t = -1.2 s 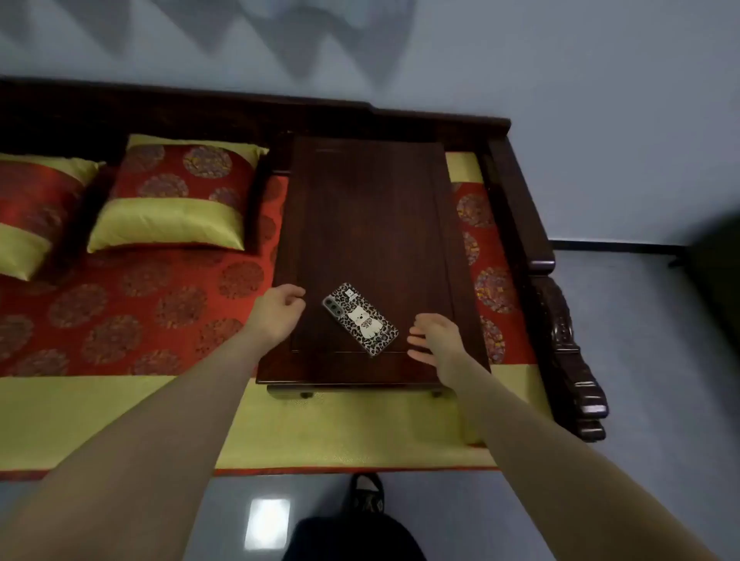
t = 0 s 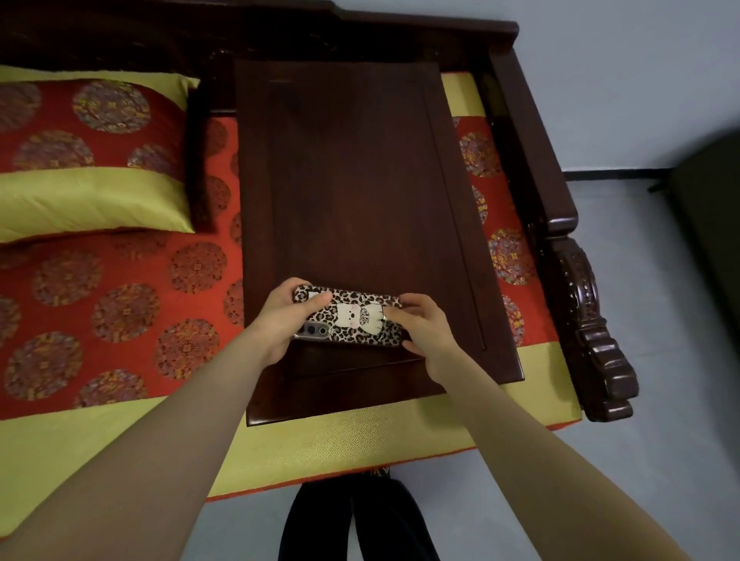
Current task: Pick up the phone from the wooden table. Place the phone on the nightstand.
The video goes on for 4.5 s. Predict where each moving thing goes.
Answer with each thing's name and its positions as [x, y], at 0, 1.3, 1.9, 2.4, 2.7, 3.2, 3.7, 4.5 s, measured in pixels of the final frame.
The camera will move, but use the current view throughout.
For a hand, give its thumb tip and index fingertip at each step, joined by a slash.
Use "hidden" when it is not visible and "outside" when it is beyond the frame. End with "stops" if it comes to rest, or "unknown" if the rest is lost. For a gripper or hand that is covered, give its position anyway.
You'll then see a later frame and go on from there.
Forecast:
phone in leopard-print case: [347, 317] hidden hidden hidden hidden hidden outside outside

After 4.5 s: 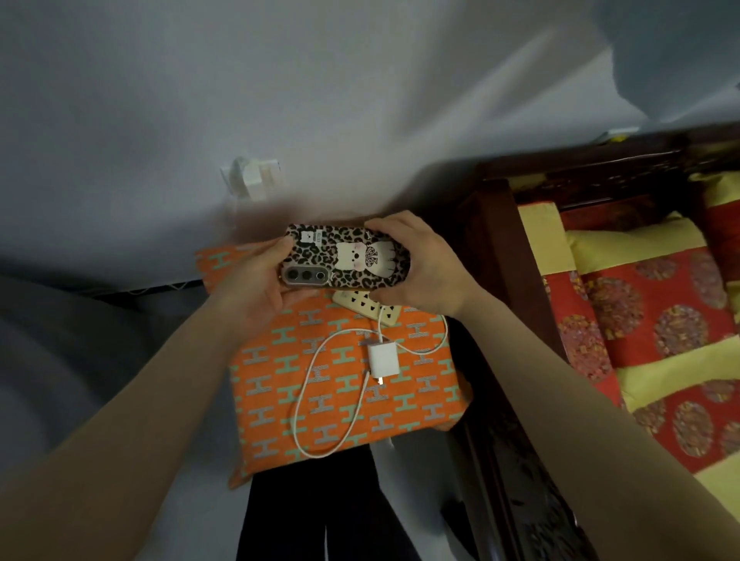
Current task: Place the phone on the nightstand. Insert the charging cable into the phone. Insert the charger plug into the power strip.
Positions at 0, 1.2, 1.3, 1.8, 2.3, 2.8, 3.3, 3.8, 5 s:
phone in leopard-print case: [345, 258] [306, 330] [303, 329] [298, 322] [302, 315] [308, 318] [273, 342] [289, 346] [289, 346]
white charging cable: [310, 370] [299, 404] [297, 398] [317, 386] [325, 387] [328, 386] [325, 357] stops
white charger plug: [383, 359] [383, 359] [383, 359] [383, 359] [383, 359] [383, 359] [380, 354] [404, 326] [371, 297]
left hand: [294, 238]/[307, 239] [303, 316]/[309, 311] [299, 312]/[310, 309] [290, 301]/[305, 301] [295, 298]/[310, 295] [304, 301]/[310, 300] [284, 316]/[262, 315] [313, 299]/[294, 298] [360, 313]/[356, 286]
right hand: [369, 297]/[366, 225] [358, 383]/[359, 385] [348, 378]/[350, 377] [342, 351]/[341, 344] [353, 346]/[353, 344] [351, 352]/[352, 356] [356, 358]/[391, 342] [396, 327]/[397, 315] [375, 306]/[372, 291]

